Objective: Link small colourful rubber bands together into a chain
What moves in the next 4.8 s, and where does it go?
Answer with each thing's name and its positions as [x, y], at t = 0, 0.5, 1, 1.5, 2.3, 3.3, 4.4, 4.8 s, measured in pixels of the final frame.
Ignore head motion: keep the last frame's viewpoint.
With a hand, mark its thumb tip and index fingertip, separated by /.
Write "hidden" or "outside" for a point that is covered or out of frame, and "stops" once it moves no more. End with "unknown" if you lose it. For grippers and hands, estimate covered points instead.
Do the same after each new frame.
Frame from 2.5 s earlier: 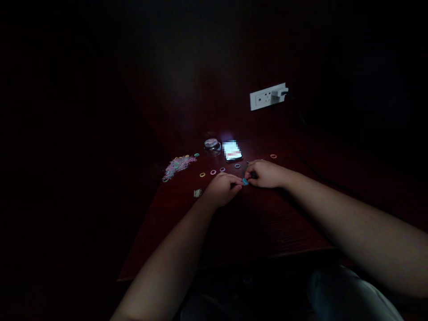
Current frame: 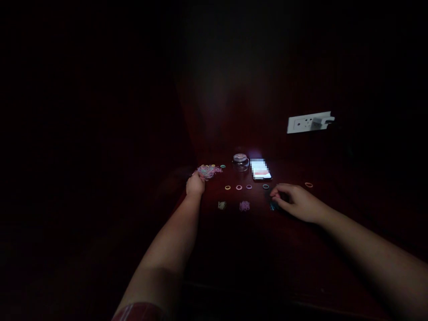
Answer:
small purple rubber band: hidden hidden hidden [209, 173] [265, 196] [266, 196] stops
left hand: [202, 179]/[203, 178] [200, 181]/[202, 179] [199, 174]/[200, 173] [212, 172]/[211, 170] [262, 194]/[256, 191] [262, 194]/[258, 191] [266, 200]/[264, 192] [265, 201]/[264, 193]

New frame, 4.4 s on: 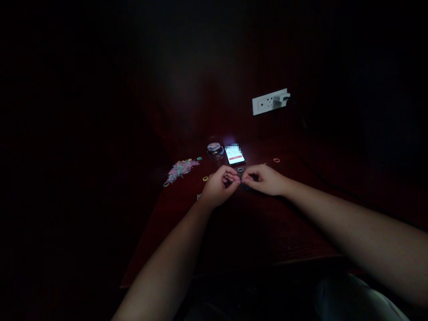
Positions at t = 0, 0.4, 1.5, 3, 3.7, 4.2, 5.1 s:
small purple rubber band: [241, 181] [241, 181] [239, 179] [221, 189] stops
left hand: [239, 183]/[237, 176] [239, 184]/[237, 176] [235, 180]/[235, 174] [221, 188]/[224, 187] [214, 190]/[224, 187] [220, 189]/[223, 188] [223, 194]/[230, 192]

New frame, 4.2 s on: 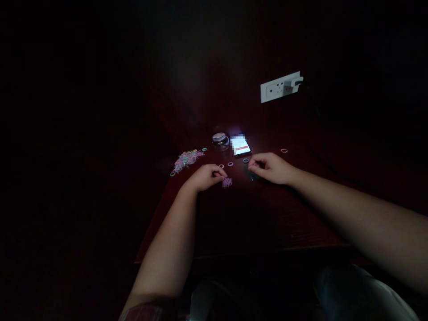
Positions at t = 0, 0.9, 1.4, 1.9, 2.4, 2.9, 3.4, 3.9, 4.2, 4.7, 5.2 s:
left hand: [225, 178]/[227, 178] [227, 184]/[235, 181] [230, 183]/[233, 184] [230, 183]/[233, 184] [224, 186]/[235, 182] [228, 185]/[234, 182] [214, 167]/[214, 165] [204, 167]/[192, 167] [206, 165]/[201, 163] [241, 167]/[244, 165] [241, 167]/[243, 163]
right hand: [249, 168]/[251, 171] [248, 169]/[250, 172] [248, 169]/[250, 172] [248, 169]/[250, 172] [248, 169]/[250, 172] [248, 169]/[250, 172] [249, 165]/[247, 160] [252, 158]/[252, 154] [252, 158]/[252, 155] [246, 166]/[245, 165] [247, 166]/[246, 168]

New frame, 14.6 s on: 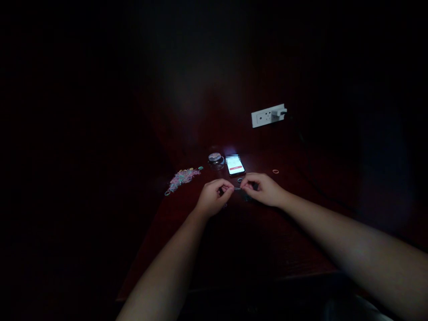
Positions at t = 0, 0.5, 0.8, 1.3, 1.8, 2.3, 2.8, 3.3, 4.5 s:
small pale yellow rubber band: [237, 188] [238, 188] [238, 188] [237, 188] [237, 187] [237, 188] [237, 189] [210, 187] [197, 205]
left hand: [233, 189]/[234, 189] [235, 190]/[236, 190] [234, 190]/[235, 190] [233, 189]/[233, 190] [233, 189]/[232, 189] [233, 189]/[232, 190] [233, 191]/[233, 192] [208, 188]/[208, 190] [195, 205]/[195, 206]
right hand: [243, 189]/[242, 190] [242, 189]/[241, 191] [243, 189]/[242, 191] [243, 189]/[242, 191] [243, 188]/[243, 190] [243, 188]/[243, 191] [243, 188]/[244, 191] [246, 184]/[245, 180] [246, 183]/[246, 182]

